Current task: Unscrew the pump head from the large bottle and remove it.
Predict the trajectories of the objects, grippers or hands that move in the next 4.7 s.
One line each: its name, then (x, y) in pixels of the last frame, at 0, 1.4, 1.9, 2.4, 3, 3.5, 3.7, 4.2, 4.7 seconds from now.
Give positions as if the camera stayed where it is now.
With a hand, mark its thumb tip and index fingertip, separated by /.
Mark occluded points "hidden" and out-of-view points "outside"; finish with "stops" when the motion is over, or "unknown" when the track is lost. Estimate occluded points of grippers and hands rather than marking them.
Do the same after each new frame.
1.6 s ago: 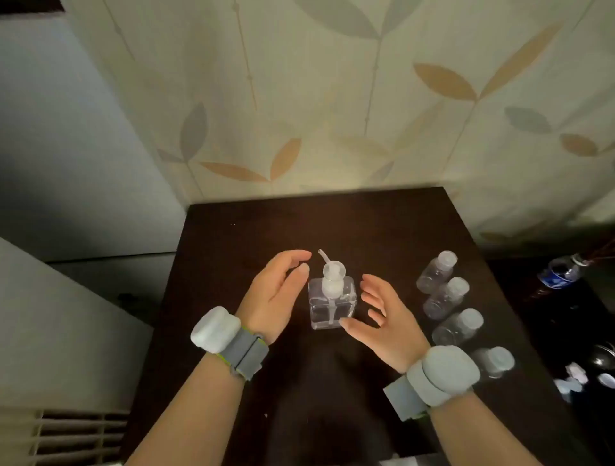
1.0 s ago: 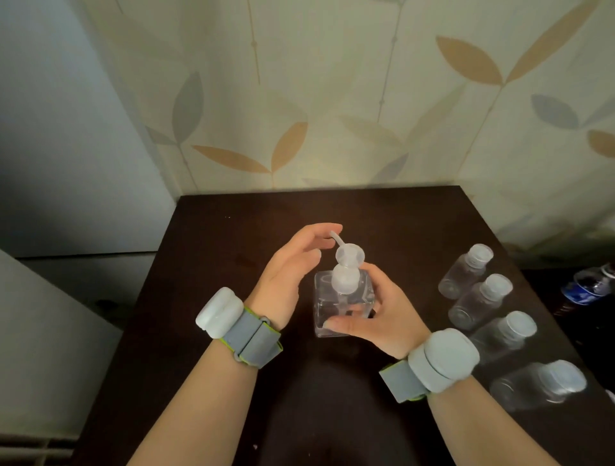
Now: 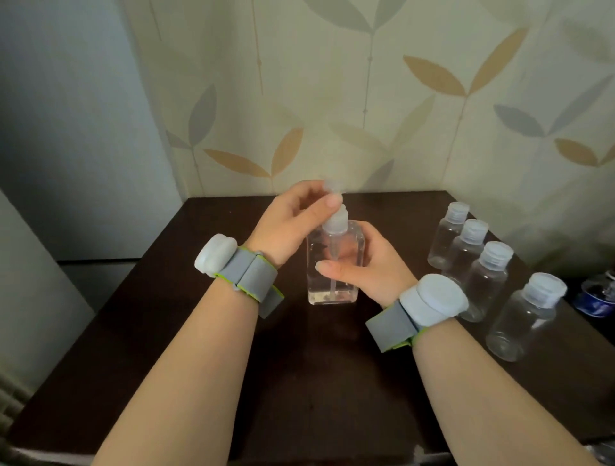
left hand: (347, 196)/(340, 189) (344, 216)/(334, 192) (342, 217)/(329, 186) (329, 221)/(340, 194) (325, 215)/(335, 178) (321, 216)/(317, 179) (335, 226)/(343, 202) (348, 221)/(326, 181) (340, 223)/(340, 194)

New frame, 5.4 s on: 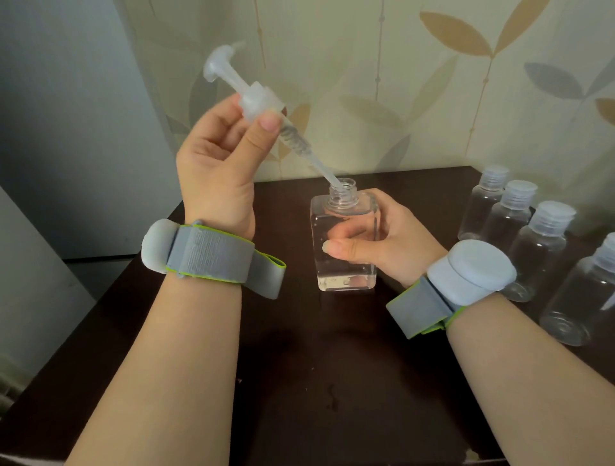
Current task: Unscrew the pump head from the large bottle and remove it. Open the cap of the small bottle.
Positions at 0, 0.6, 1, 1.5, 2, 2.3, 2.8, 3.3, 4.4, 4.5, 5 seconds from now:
white pump head with tube: (261, 103) (259, 83) (249, 83) (257, 87) (256, 88) (225, 84) (194, 114) (285, 193) (303, 225) (304, 225) (297, 236)
left hand: (274, 120)/(263, 101) (279, 108)/(255, 77) (273, 111)/(249, 77) (276, 114)/(259, 83) (272, 109)/(258, 81) (241, 98)/(235, 81) (214, 114)/(200, 109) (293, 188)/(287, 186) (298, 226)/(297, 209) (300, 228)/(297, 207) (338, 143)/(340, 143)
right hand: (324, 251)/(333, 211) (329, 250)/(333, 212) (326, 249)/(333, 213) (322, 250)/(333, 213) (326, 249)/(333, 211) (318, 252)/(333, 212) (323, 249)/(335, 213) (319, 254)/(334, 211) (322, 248)/(333, 208) (328, 247)/(334, 206) (329, 243)/(354, 198)

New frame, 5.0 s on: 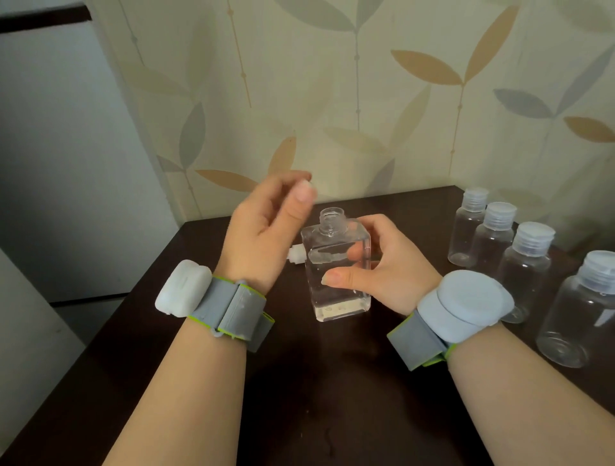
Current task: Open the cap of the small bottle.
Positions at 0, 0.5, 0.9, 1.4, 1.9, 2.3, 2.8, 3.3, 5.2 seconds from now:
large clear square bottle: (338, 269) (337, 266) (339, 267) (342, 272) (358, 284) (382, 318) stops
small clear bottle: (577, 318) (577, 318) (577, 318) (577, 318) (581, 313) (470, 347) (378, 391) (370, 394) (370, 387)
small translucent bottle cap: (600, 270) (600, 270) (600, 270) (600, 270) (585, 263) (466, 271) (374, 343) (369, 332) hidden
left hand: (318, 180)/(322, 178) (361, 264)/(350, 217) (361, 256)/(352, 213) (359, 259)/(348, 212) (380, 271)/(364, 219) (397, 225)/(386, 176) (353, 331)/(401, 292) (332, 340)/(373, 303) unknown
right hand: (318, 275)/(341, 228) (312, 274)/(334, 217) (375, 253)/(384, 205) (536, 297)/outside (532, 291)/(575, 283) (418, 330)/(425, 305) (347, 387)/(345, 370) (358, 340)/(388, 376) (340, 380)/(339, 335)

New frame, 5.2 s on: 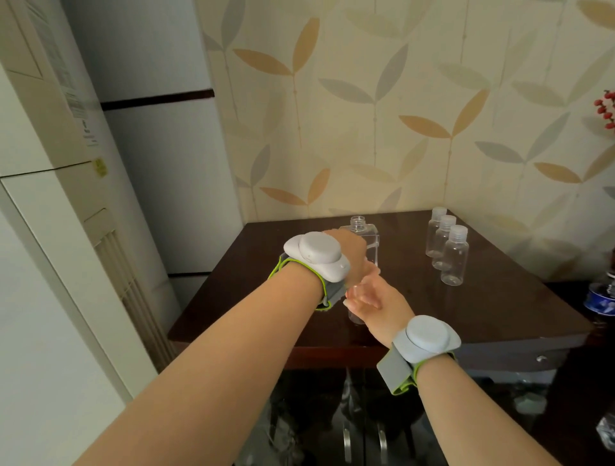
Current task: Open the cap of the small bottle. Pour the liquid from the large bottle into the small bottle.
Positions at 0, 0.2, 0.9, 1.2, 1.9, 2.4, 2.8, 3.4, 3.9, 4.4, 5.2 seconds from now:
large clear square bottle: (366, 242) (366, 242) (366, 242) (366, 242) (366, 242) (366, 242) (366, 242) (366, 242) (366, 242) (355, 243) (367, 220)
small clear bottle: (360, 297) (360, 297) (360, 294) (359, 295) (358, 294) (358, 292) (357, 292) (354, 286) (322, 254) (315, 254) (337, 236)
small translucent bottle cap: hidden hidden hidden (311, 214) (266, 272) (266, 280) (265, 280) (265, 280) hidden hidden hidden
right hand: (346, 296)/(347, 278) (345, 296)/(347, 277) (344, 296)/(346, 279) (344, 294)/(346, 272) (342, 295)/(345, 273) (342, 296)/(344, 275) (342, 296)/(343, 274) (339, 293)/(353, 281) (361, 256)/(394, 237) (334, 249)/(382, 226) (363, 243)/(372, 204)

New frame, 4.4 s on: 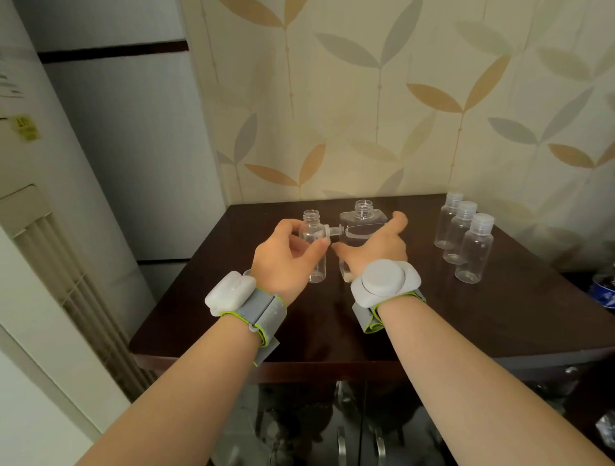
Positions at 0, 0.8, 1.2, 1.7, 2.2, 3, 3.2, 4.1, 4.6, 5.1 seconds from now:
large clear square bottle: (363, 235) (379, 208) (382, 218) (380, 222) (377, 226) stops
small clear bottle: (313, 247) (338, 225) (347, 244) (346, 248) stops
left hand: (326, 233)/(311, 228) (355, 228)/(340, 210) (367, 246)/(351, 229) (360, 250)/(353, 241) stops
right hand: (333, 239)/(389, 213) (367, 233)/(379, 187) (370, 242)/(381, 197) (376, 248)/(378, 201) (376, 251)/(371, 205) (379, 249)/(375, 205) stops

